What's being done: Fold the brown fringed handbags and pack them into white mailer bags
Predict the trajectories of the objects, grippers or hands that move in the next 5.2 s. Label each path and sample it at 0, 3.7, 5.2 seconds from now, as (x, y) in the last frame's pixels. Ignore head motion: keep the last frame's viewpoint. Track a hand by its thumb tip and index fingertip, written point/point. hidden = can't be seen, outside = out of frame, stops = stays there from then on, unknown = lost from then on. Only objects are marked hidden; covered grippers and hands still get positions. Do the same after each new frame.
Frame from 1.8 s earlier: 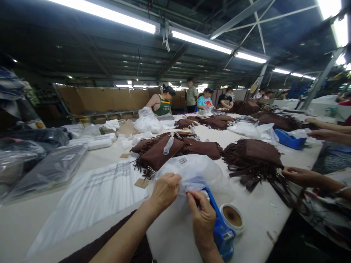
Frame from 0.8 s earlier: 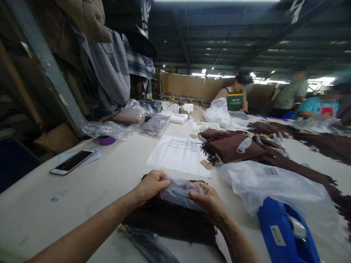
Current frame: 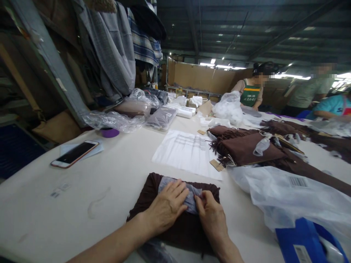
brown fringed handbag: (178, 219) hidden (183, 177)
small clear plastic bag: (184, 195) (182, 187) (182, 187)
right hand: (198, 197)/(199, 199) (186, 168)/(185, 171) (221, 173)/(217, 173)

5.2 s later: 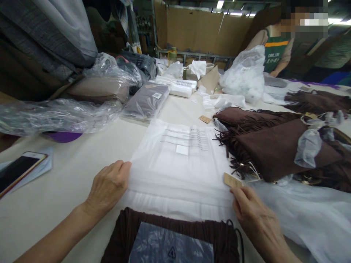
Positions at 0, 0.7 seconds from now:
right hand: (237, 199)/(230, 196) (241, 201)/(243, 199)

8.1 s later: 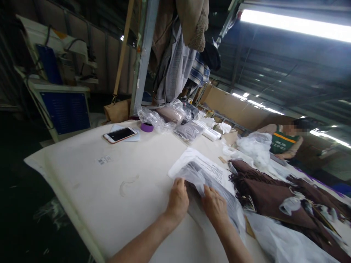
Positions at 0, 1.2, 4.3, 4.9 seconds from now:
brown fringed handbag: (204, 188) (213, 194) (212, 195) (210, 188)
white translucent mailer bag: (207, 194) (208, 202) (204, 213) (200, 205)
right hand: (208, 195)/(202, 190) (204, 201)/(197, 197) (179, 240)/(176, 227) (195, 202)/(196, 189)

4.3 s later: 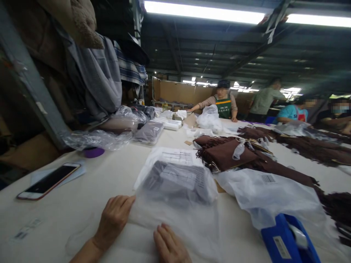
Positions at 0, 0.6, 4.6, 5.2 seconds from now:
brown fringed handbag: (177, 184) (175, 179) (172, 199) (175, 198)
left hand: (131, 202)/(136, 198) (122, 208)/(134, 202) unknown
right hand: (160, 249)/(152, 239) (172, 198)/(169, 186) (224, 238)/(215, 234) (225, 233)/(213, 220)

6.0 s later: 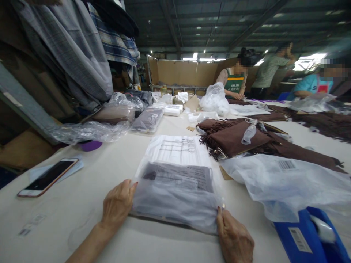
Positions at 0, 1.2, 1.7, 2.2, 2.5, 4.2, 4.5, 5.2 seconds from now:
right hand: (221, 212)/(221, 223) outside unknown

